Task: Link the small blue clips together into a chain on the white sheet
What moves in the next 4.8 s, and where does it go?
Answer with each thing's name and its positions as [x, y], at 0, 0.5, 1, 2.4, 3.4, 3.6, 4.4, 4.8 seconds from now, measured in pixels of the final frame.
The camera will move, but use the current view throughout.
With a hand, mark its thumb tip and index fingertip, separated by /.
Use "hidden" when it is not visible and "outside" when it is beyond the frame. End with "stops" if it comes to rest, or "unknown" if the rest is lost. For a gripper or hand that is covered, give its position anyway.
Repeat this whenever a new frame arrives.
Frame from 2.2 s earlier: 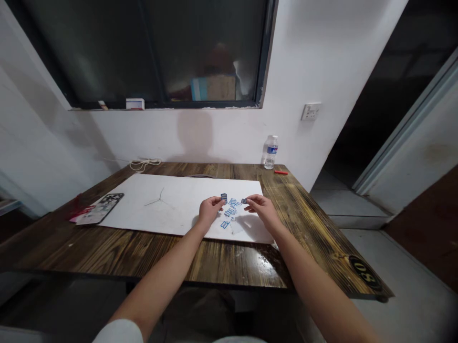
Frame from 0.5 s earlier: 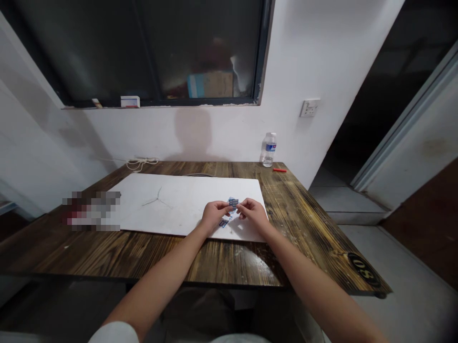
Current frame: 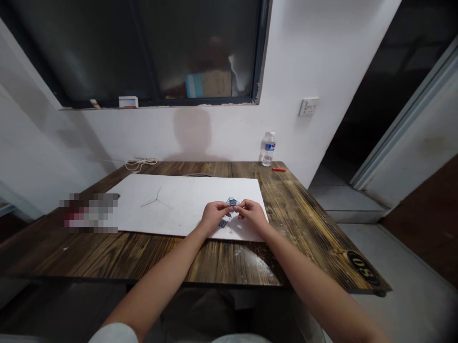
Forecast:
bunch of small blue clips: [233, 204] [225, 198] [223, 197] [225, 198] [224, 198] [225, 198] [227, 199] [231, 203]
small blue clip piece: hidden hidden hidden [233, 222] [237, 208] [240, 204] [245, 198] [238, 205]
left hand: [236, 208]/[233, 209] [227, 202]/[226, 202] [225, 200]/[224, 201] [226, 200]/[225, 201] [226, 201]/[224, 202] [227, 201]/[225, 202] [230, 202]/[227, 203] [234, 206]/[231, 208]
right hand: [234, 207]/[238, 210] [233, 219]/[233, 215] [236, 233]/[233, 224] [234, 229]/[230, 228] [237, 208]/[238, 209] [239, 204]/[241, 206] [243, 199]/[246, 194] [238, 205]/[243, 206]

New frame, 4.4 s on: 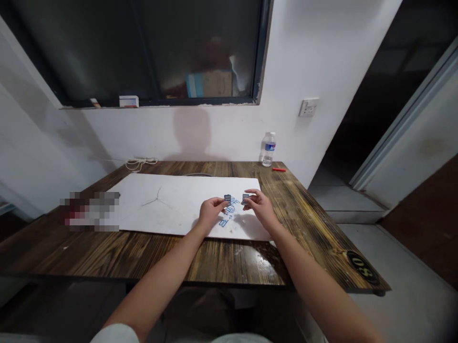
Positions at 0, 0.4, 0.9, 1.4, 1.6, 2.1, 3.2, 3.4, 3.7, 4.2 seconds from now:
bunch of small blue clips: [228, 199] [232, 202] [233, 205] [235, 207] [235, 209] [234, 206] [219, 194] stops
small blue clip piece: [245, 198] [239, 205] [237, 205] hidden hidden hidden hidden hidden hidden hidden
small blue clip piece: hidden hidden hidden hidden hidden hidden hidden hidden [239, 219] [239, 203]
left hand: [230, 202]/[228, 203] [234, 206]/[232, 207] [236, 210]/[235, 212] [238, 213]/[236, 217] [239, 215]/[235, 218] [236, 209]/[233, 212] [221, 196]/[220, 196] [221, 196]/[221, 196] stops
right hand: [244, 198]/[246, 194] [238, 204]/[243, 206] [236, 205]/[241, 208] [237, 212]/[244, 210] [236, 216]/[244, 212] [237, 212]/[243, 210] [239, 228]/[237, 217] [240, 228]/[238, 218] [239, 223]/[240, 219] [241, 202]/[246, 204]

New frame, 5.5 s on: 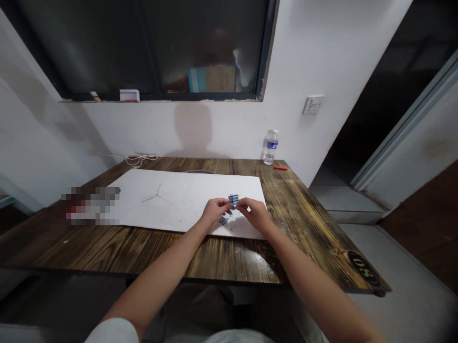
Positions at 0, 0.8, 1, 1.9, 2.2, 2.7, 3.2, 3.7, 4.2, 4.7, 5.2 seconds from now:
bunch of small blue clips: [231, 200] [232, 200] [234, 201] [233, 206] [234, 201] [233, 199] [221, 191] stops
left hand: [236, 204]/[233, 207] [235, 203]/[233, 205] [236, 205]/[234, 208] [238, 212]/[238, 209] [235, 207]/[234, 196] [235, 204]/[232, 205] [223, 194]/[221, 194] stops
right hand: [237, 207]/[237, 208] [239, 202]/[240, 203] [237, 205]/[239, 205] [237, 209]/[237, 209] [237, 205]/[238, 207] [237, 204]/[238, 205] [239, 225]/[238, 220] [242, 227]/[244, 230] [242, 228]/[246, 230] [241, 224]/[241, 226] [242, 215]/[238, 214]

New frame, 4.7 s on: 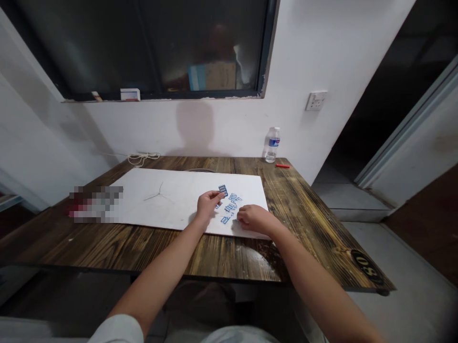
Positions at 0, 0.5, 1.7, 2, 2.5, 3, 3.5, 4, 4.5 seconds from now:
bunch of small blue clips: [223, 191] [223, 191] [232, 197] [233, 198] [235, 199] [235, 198] [225, 190] stops
small blue clip piece: [238, 219] [237, 212] [238, 198] [238, 198] hidden hidden hidden hidden hidden
left hand: [225, 194]/[223, 194] [225, 194]/[223, 194] [235, 201]/[231, 202] [236, 202]/[233, 203] [237, 203]/[234, 206] [237, 203]/[233, 206] [227, 194]/[225, 195] stops
right hand: [243, 222]/[243, 224] [243, 214]/[239, 212] [240, 199]/[242, 200] [240, 199]/[242, 200] [239, 200]/[241, 203] [238, 202]/[242, 205] [240, 202]/[243, 203] [237, 215]/[237, 213] [239, 214]/[236, 212]

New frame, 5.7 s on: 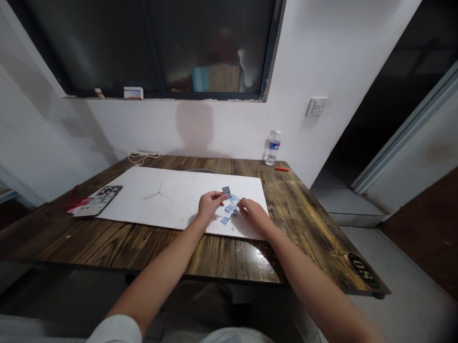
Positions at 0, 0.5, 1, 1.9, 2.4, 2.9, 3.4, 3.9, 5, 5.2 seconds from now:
bunch of small blue clips: [227, 192] [229, 195] [232, 197] [235, 199] [234, 198] [227, 191] stops
small blue clip piece: [237, 209] [241, 203] [240, 198] [238, 199] hidden hidden hidden hidden hidden hidden
small blue clip piece: hidden hidden hidden hidden hidden hidden [237, 208] [236, 208] [245, 194] [244, 194]
left hand: [228, 195]/[226, 196] [232, 198]/[229, 199] [234, 201]/[231, 201] [238, 204]/[234, 206] [236, 202]/[233, 203] [228, 195]/[226, 195] stops
right hand: [242, 209]/[237, 207] [241, 201]/[243, 201] [244, 198]/[245, 197] [240, 202]/[243, 202] [244, 198]/[246, 199] [243, 202]/[240, 197] [240, 211]/[236, 206] [244, 207]/[236, 204] [247, 196]/[247, 197] [247, 196]/[247, 197]

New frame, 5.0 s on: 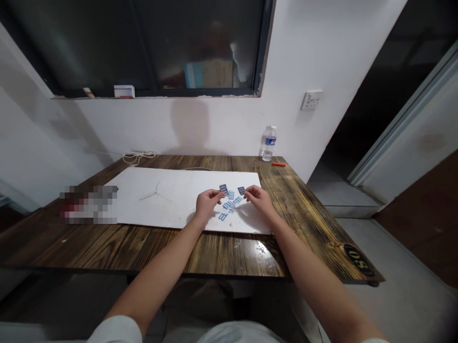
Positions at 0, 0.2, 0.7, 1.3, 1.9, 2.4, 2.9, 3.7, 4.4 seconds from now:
bunch of small blue clips: [223, 190] [225, 191] [229, 194] [232, 195] [228, 192] [222, 189] [222, 188] [223, 189] [229, 193]
small blue clip piece: [227, 206] [227, 206] [227, 206] [227, 206] [227, 206] [227, 206] [228, 211] [232, 210] [238, 193]
left hand: [225, 193]/[223, 194] [227, 194]/[224, 195] [233, 198]/[229, 200] [233, 200]/[230, 202] [228, 195]/[226, 197] [223, 191]/[221, 192] [223, 191]/[222, 192] [224, 192]/[222, 193] [230, 197]/[227, 198]
right hand: [244, 192]/[244, 194] [243, 193]/[244, 194] [237, 199]/[239, 199] [235, 201]/[239, 200] [237, 199]/[237, 199] [236, 208]/[232, 203] [232, 213]/[227, 209] [239, 204]/[233, 203] [240, 195]/[242, 193]

